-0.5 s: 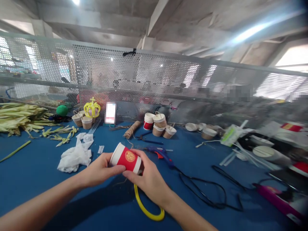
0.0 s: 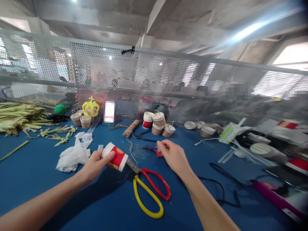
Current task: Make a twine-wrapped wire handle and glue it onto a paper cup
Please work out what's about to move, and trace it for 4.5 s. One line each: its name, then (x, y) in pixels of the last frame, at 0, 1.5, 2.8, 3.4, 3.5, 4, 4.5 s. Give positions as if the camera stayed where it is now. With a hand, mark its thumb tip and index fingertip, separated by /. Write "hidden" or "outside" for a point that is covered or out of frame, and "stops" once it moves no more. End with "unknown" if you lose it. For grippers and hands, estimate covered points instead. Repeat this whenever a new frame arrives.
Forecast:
blue hot glue gun: (156, 150) (145, 155) (144, 162) stops
right hand: (157, 143)/(156, 148) (143, 166)/(142, 169) (142, 165)/(140, 167) (142, 164)/(140, 166) (141, 165)/(140, 167) (141, 166)/(141, 168) (141, 167)/(141, 169)

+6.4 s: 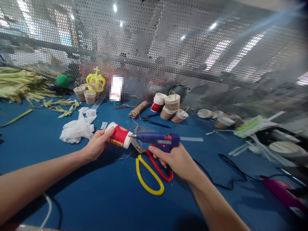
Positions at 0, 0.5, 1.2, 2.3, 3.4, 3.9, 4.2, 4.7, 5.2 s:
red and white paper cup: (120, 135) (120, 135) (119, 134) (119, 134) (119, 133) (122, 134) (123, 133) (119, 129) (121, 129)
blue hot glue gun: (160, 140) (161, 140) (163, 139) (161, 140) (163, 138) (164, 136) (166, 136) (168, 133) (165, 140)
right hand: (149, 146)/(162, 159) (149, 147)/(159, 158) (151, 145)/(161, 159) (149, 146)/(161, 161) (152, 143)/(159, 158) (153, 140)/(153, 152) (154, 141)/(153, 152) (157, 139)/(155, 150) (157, 147)/(155, 158)

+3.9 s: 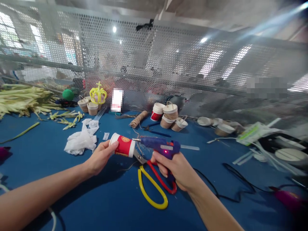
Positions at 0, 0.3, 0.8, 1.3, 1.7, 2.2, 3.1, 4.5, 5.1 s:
blue hot glue gun: (163, 146) (164, 146) (165, 144) (164, 150) (164, 148) (163, 150) (164, 149) (159, 156) (158, 158)
left hand: (120, 142)/(126, 143) (120, 143)/(125, 142) (119, 141)/(121, 138) (119, 144)/(122, 144) (120, 147)/(122, 147) (120, 145)/(123, 145) (120, 145)/(124, 143) (120, 141)/(122, 143) (119, 139)/(121, 141)
right hand: (153, 151)/(154, 162) (153, 152)/(153, 162) (155, 150)/(155, 161) (156, 158)/(155, 169) (157, 154)/(156, 166) (156, 156)/(154, 167) (155, 154)/(154, 165) (150, 162)/(151, 170) (149, 163)/(152, 172)

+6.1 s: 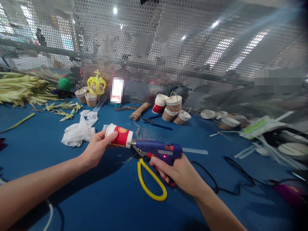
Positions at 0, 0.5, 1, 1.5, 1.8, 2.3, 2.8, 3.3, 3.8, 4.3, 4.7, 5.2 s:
red and white paper cup: (119, 136) (121, 137) (121, 138) (121, 140) (120, 138) (120, 138) (120, 138) (121, 139) (121, 139) (120, 135) (117, 131) (114, 129)
blue hot glue gun: (161, 150) (165, 146) (167, 143) (163, 148) (162, 152) (159, 153) (162, 151) (165, 146) (166, 143) (178, 133) (176, 133) (173, 140)
left hand: (118, 132)/(121, 133) (119, 134)/(121, 136) (119, 135)/(122, 136) (119, 133)/(122, 135) (119, 131)/(121, 133) (118, 131)/(120, 134) (118, 132)/(120, 134) (119, 134)/(121, 136) (119, 135)/(121, 137) (117, 134)/(118, 132) (114, 128)/(116, 127) (112, 124)/(113, 123)
right hand: (151, 156)/(153, 164) (155, 152)/(154, 162) (157, 149)/(155, 159) (151, 155)/(152, 163) (150, 160)/(155, 170) (149, 161)/(156, 170) (151, 157)/(153, 165) (154, 153)/(153, 162) (156, 149)/(154, 159) (165, 142)/(164, 143) (169, 133)/(171, 142) (158, 147)/(162, 146)

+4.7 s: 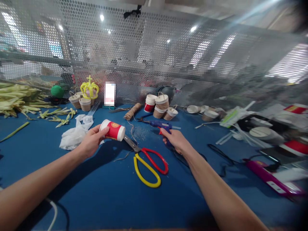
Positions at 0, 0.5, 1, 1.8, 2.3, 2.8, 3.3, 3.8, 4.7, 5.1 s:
red and white paper cup: (113, 130) (110, 129) (110, 129) (114, 134) (118, 144) (121, 148) stops
blue hot glue gun: (164, 127) (162, 134) stops
red and yellow scissors: (144, 157) (144, 157) (147, 153) (178, 167) stops
strand of jute twine: (128, 153) (128, 153) (128, 153) (124, 157) (133, 147) (128, 150) (130, 152) stops
left hand: (110, 127)/(112, 127) (107, 125)/(109, 124) (107, 125)/(109, 124) (112, 130)/(113, 130) (120, 136)/(118, 138) (124, 141)/(122, 135) (125, 145)/(125, 136) (124, 150)/(125, 135) (123, 161)/(125, 134) (123, 161)/(125, 134)
right hand: (159, 129)/(162, 136) (151, 141)/(154, 141) (153, 161)/(149, 144) (129, 162)/(126, 159) (136, 149)/(134, 152) (132, 152)/(127, 150) (134, 152)/(131, 154) (135, 154)/(131, 156) stops

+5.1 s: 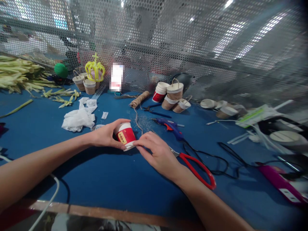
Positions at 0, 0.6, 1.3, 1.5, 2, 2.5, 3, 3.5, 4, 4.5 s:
right hand: (138, 145)/(132, 145) (138, 144)/(133, 144) (138, 143)/(133, 144) (138, 143)/(133, 143) (138, 143)/(133, 143) (138, 144)/(133, 143) (143, 142)/(138, 143) (143, 142)/(140, 144) stops

